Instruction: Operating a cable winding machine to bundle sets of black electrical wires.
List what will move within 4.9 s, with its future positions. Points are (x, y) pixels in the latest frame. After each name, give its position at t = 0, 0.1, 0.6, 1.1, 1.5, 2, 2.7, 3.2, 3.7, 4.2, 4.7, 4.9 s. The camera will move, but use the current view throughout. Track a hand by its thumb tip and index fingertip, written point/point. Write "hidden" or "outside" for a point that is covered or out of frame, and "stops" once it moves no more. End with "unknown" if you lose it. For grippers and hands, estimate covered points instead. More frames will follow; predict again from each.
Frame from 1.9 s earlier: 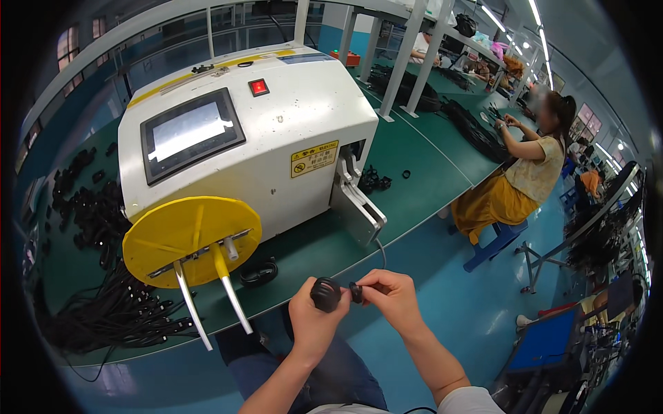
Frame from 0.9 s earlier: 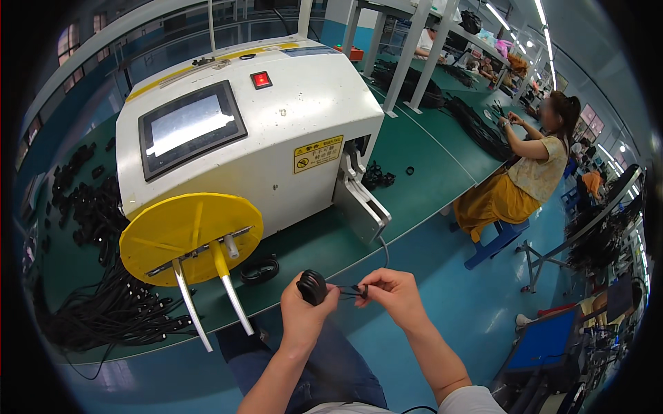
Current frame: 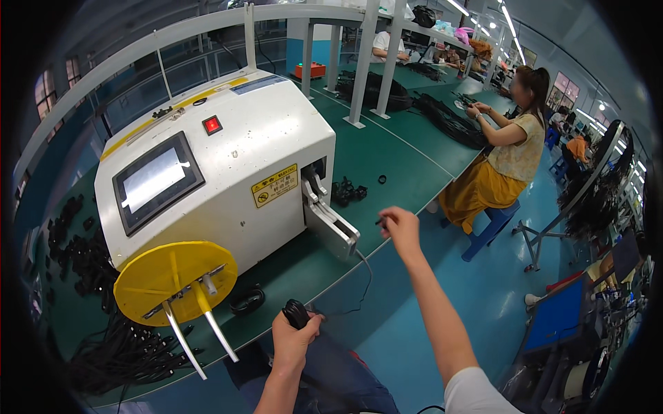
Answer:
black coiled cable: (296, 314) (297, 315) (295, 320) (293, 330) (298, 327) (284, 332) (290, 340) (280, 335) (279, 331) (291, 340) (291, 342) (291, 336)
left hand: (318, 317)/(311, 317) (319, 319)/(313, 319) (320, 325)/(312, 326) (316, 335)/(306, 333) (304, 335)/(292, 328) (301, 336)/(287, 336) (311, 357)/(303, 331) (280, 345)/(299, 330) (264, 338)/(289, 322) (303, 356)/(280, 328) (296, 354)/(284, 331) (269, 345)/(288, 332)
right hand: (387, 223)/(378, 218) (384, 210)/(374, 203) (398, 193)/(389, 180) (322, 324)/(319, 333) (306, 323)/(299, 320) (311, 358)/(298, 348) (300, 344)/(280, 323) (298, 335)/(290, 316) (301, 334)/(297, 327) (302, 348)/(279, 318) (297, 347)/(284, 324) (292, 333)/(282, 314)

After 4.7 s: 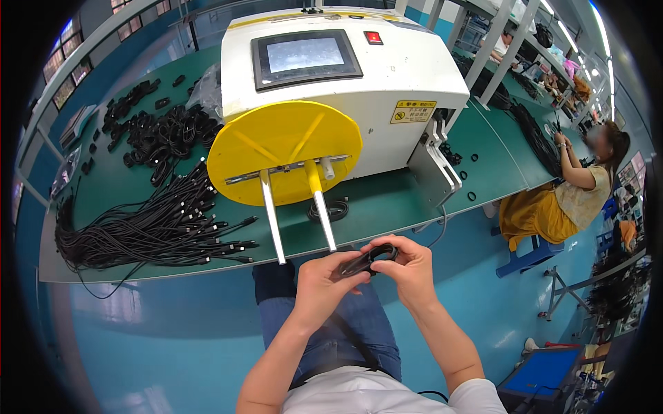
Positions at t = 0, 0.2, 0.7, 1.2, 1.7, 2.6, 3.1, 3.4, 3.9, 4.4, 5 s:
black coiled cable: (367, 261) (367, 257) (322, 277) (195, 253) (154, 148) hidden hidden hidden hidden hidden hidden
black cable with connectors: hidden hidden hidden hidden hidden hidden (153, 240) (151, 220) (115, 242) (124, 298) (310, 163)
left hand: (365, 276)/(361, 249) (346, 256)/(362, 253) (324, 294)/(316, 266) (212, 267)/(211, 251) (167, 152)/(150, 145) (183, 250)/(182, 245) (159, 248)/(160, 237) (159, 225)/(158, 215) (104, 243)/(110, 226) (100, 275)/(104, 264) (289, 173)/(293, 154)
right hand: (373, 267)/(370, 240) (369, 254)/(366, 231) (326, 269)/(317, 245) (306, 249)/(300, 234) (307, 254)/(301, 249) (310, 247)/(302, 240) (310, 245)/(302, 238) (311, 246)/(303, 239) (296, 320)/(277, 287) (233, 245)/(204, 215) (355, 180)/(354, 171)

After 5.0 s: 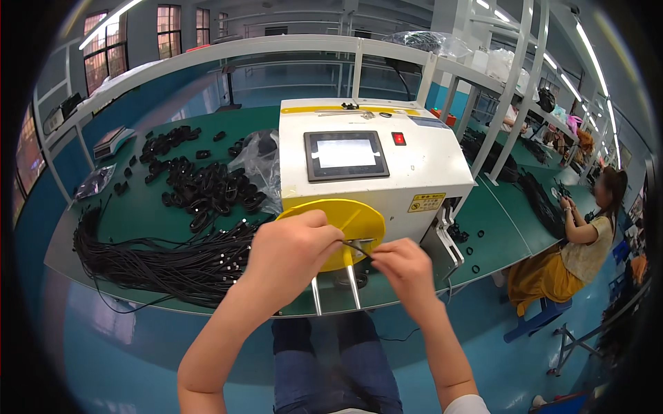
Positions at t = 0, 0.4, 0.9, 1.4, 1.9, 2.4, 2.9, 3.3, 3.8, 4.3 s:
black cable with connectors: (347, 243) (332, 245) (300, 252) (281, 269) (277, 267) (273, 270) (290, 267) (325, 276) (334, 261) (332, 270)
right hand: (378, 258)/(378, 251) (355, 261)/(358, 257) (355, 256)/(359, 254) (380, 266)/(380, 261) outside (401, 383)/(376, 383) (395, 380)/(370, 381) (380, 377)/(362, 376) (388, 373)/(372, 371) (357, 297)/(357, 285)

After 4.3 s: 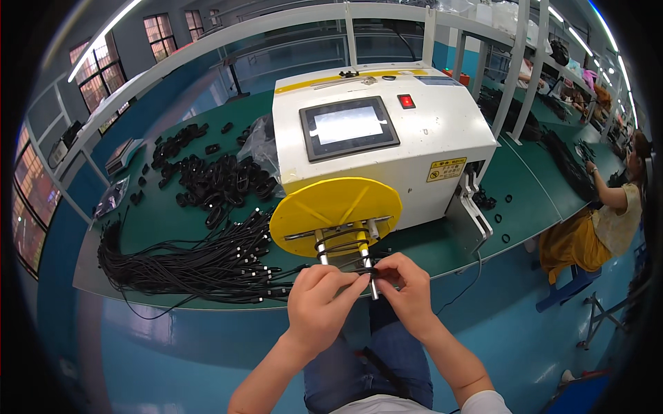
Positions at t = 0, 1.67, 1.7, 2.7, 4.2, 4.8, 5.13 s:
black cable with connectors: (347, 255) (351, 269) (351, 269) (352, 269) (366, 275) (370, 332) (365, 334)
left hand: (355, 292)/(364, 278) (332, 299)/(327, 287) (328, 300)/(327, 288) (323, 286)/(324, 260) (348, 299)/(347, 264) (373, 349)/(360, 324) (382, 342)/(370, 321)
right hand: (377, 281)/(377, 268) (377, 294)/(371, 287) (377, 295)/(371, 288) (376, 296)/(372, 286) (366, 283)/(362, 274) (376, 336)/(378, 302) (364, 339)/(350, 313)

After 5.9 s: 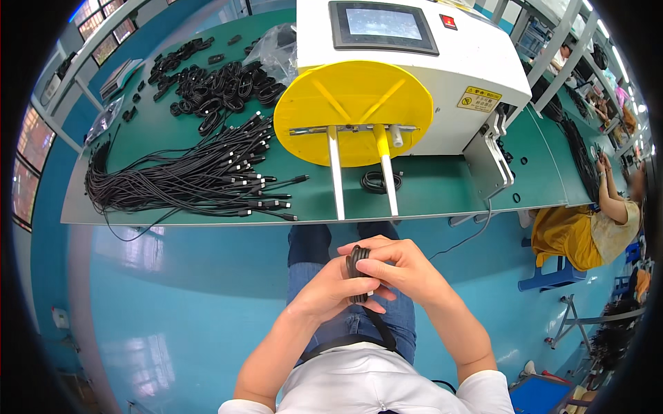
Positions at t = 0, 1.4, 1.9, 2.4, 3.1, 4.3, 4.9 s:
black cable with connectors: (358, 273) (355, 267) (353, 269) (367, 260) (391, 249) (366, 256) (355, 254)
small black elastic ring: (516, 197) (516, 197) (516, 197) (516, 197) (506, 204) hidden (357, 270)
left hand: (376, 277)/(387, 266) (358, 270)/(350, 266) (358, 273)/(354, 258) (386, 269)/(376, 258) (406, 260)/(407, 242) (370, 267)/(362, 256) (375, 263)/(360, 256)
right hand: (361, 267)/(359, 272) (362, 276)/(357, 258) (362, 273)/(358, 258) (455, 236)/(449, 223) (506, 209)/(507, 211) (347, 280)/(342, 273) (364, 273)/(372, 256)

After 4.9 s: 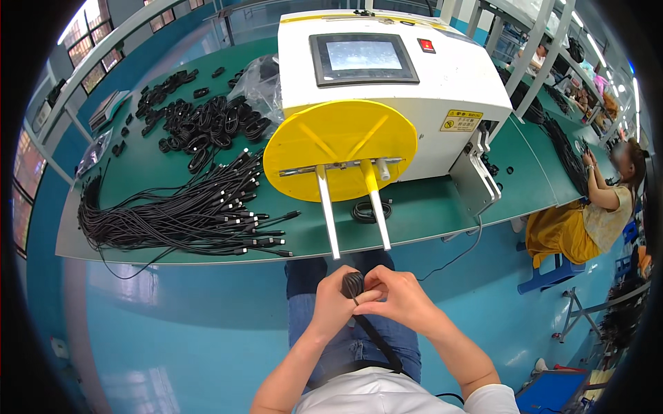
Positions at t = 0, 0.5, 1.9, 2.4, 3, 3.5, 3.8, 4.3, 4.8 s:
black cable with connectors: (352, 285) (369, 288) (381, 273) (377, 273) (369, 282) (358, 272) (352, 270) (308, 272) (260, 263)
left hand: (373, 291)/(357, 286) (388, 296)/(366, 247) (383, 306)/(375, 246) (392, 297)/(381, 251) (375, 278)/(383, 266) (359, 266)/(365, 259) (351, 263)/(356, 251) (292, 267)/(317, 241) (224, 254)/(256, 227)
right hand: (362, 302)/(369, 285) (368, 288)/(370, 277) (403, 270)/(395, 250) (388, 271)/(382, 250) (406, 252)/(399, 239) (377, 288)/(376, 266) (364, 292)/(365, 268) (366, 289)/(367, 259) (348, 271)/(342, 248)

